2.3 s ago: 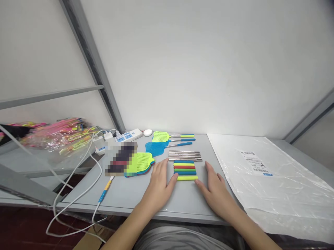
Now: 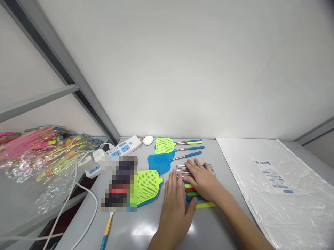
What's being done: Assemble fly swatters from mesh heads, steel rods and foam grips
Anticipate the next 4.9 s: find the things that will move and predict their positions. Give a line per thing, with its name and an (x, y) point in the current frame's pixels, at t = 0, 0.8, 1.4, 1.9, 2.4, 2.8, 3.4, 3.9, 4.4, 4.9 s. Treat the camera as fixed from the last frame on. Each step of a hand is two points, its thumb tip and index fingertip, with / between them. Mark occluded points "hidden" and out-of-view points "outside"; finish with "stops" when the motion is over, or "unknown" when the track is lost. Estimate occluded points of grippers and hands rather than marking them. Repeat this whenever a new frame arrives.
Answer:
blue mesh swatter head: (159, 162) (159, 162) (162, 159) (195, 174) (194, 231) (179, 215) (164, 208) (145, 187) stops
steel rod: (180, 158) (180, 158) (182, 154) (225, 174) (231, 181) (236, 187) hidden hidden hidden (251, 194)
blue foam grip: (194, 154) (194, 154) hidden hidden (280, 210) (288, 183) (206, 171) (183, 164) (200, 182) (227, 212)
left hand: (192, 198)/(182, 174) (225, 208)/(213, 178) (224, 207)/(210, 176) (194, 196)/(176, 183) (200, 234)/(201, 233) (180, 215)/(174, 208) (151, 202)/(153, 191) (152, 214)/(148, 194) (169, 214)/(169, 195) (226, 223)/(225, 228)
right hand: (184, 176)/(185, 163) (190, 152)/(189, 153) (187, 153)/(187, 153) (234, 178)/(228, 177) (236, 222)/(230, 224) (248, 190)/(237, 190) (183, 204)/(167, 206) (164, 185)/(148, 186) (184, 177)/(171, 175) (246, 187)/(237, 186)

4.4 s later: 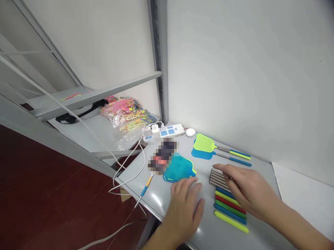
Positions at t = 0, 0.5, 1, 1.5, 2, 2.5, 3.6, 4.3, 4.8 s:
blue foam grip: (240, 194) (275, 247) (250, 236) (280, 226) (273, 219) (265, 212) (244, 206) (256, 242) (261, 229)
left hand: (199, 201)/(203, 185) outside (253, 244)/(243, 235) (279, 228)/(270, 221) (297, 199)/(271, 187) (297, 239)/(254, 221) (240, 211)/(228, 204) (266, 242)/outside (267, 234)/outside
right hand: (227, 178)/(213, 170) (327, 239)/(309, 229) outside (292, 239)/outside (289, 203)/(285, 205) (282, 208)/(280, 220) (259, 215)/(262, 228) (272, 235)/(276, 241) (284, 225)/(285, 233)

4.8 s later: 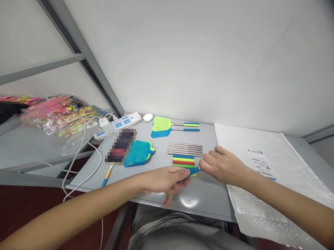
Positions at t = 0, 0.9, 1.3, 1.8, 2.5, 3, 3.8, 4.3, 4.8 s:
steel rod: hidden hidden hidden hidden hidden (229, 163) (202, 187) (194, 188) (193, 186)
blue foam grip: (193, 171) (197, 190) (202, 211) (196, 176) (197, 159) (187, 184) (186, 177) (188, 174) (188, 174)
left hand: (191, 171)/(184, 187) (203, 192)/(192, 207) (205, 205)/(195, 222) (198, 171)/(198, 186) (196, 161)/(188, 168) (190, 187)/(185, 186) (189, 179)/(183, 167) (173, 182)/(169, 180) (173, 178)/(170, 179)
right hand: (205, 162)/(208, 167) (203, 178)/(204, 179) (209, 188)/(212, 188) (207, 159)/(205, 162) (197, 161)/(202, 164) (235, 159)/(237, 164) (207, 185)/(201, 176) (201, 191)/(199, 174) (200, 188)/(197, 173)

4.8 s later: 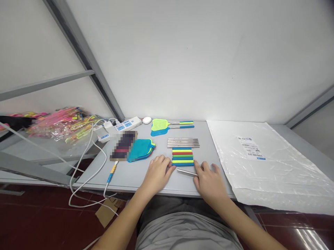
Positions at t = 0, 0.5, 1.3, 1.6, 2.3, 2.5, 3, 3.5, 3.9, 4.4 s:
steel rod: (192, 174) (196, 174) (197, 184) (197, 185) (198, 188) (200, 187) (198, 136) (178, 137) (182, 136) (182, 136)
left hand: (173, 166)/(170, 168) (186, 167)/(187, 149) (202, 162)/(191, 142) unknown
right hand: (199, 174)/(194, 161) (201, 175)/(195, 166) (206, 178)/(196, 172) (206, 180)/(195, 172) (205, 179)/(195, 172) (201, 177)/(195, 173) (201, 134)/(198, 136) (180, 134)/(179, 135) (179, 132)/(178, 136) (180, 130)/(179, 131)

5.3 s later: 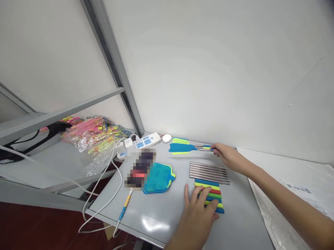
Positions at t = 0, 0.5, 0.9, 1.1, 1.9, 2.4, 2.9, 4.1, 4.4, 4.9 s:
blue mesh swatter head: (181, 148) (194, 225) outside outside outside outside outside (165, 218) (156, 185) (158, 178)
steel rod: (204, 149) (240, 223) outside hidden hidden hidden outside hidden hidden hidden
blue foam grip: (213, 149) (244, 190) outside outside outside outside outside (216, 183) (202, 164) (206, 163)
left hand: (220, 215)/(217, 205) (181, 198)/(189, 192) outside/(195, 240) outside outside outside outside (157, 209)/(162, 206) (136, 198)/(138, 196) (162, 199)/(164, 186)
right hand: (214, 149)/(211, 151) (266, 224)/(250, 216) outside outside outside outside outside (184, 214)/(172, 208) (177, 185)/(164, 182) (180, 181)/(166, 175)

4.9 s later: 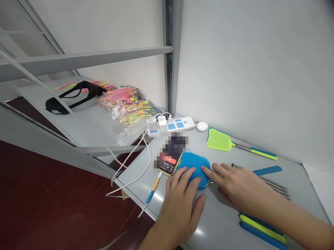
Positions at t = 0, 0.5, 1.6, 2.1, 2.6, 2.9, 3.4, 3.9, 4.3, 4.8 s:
blue foam grip: (267, 171) hidden outside outside outside outside outside outside outside outside
left hand: (200, 197)/(204, 182) outside/(272, 219) outside unknown
right hand: (222, 182)/(204, 169) outside outside outside outside outside outside outside outside unknown

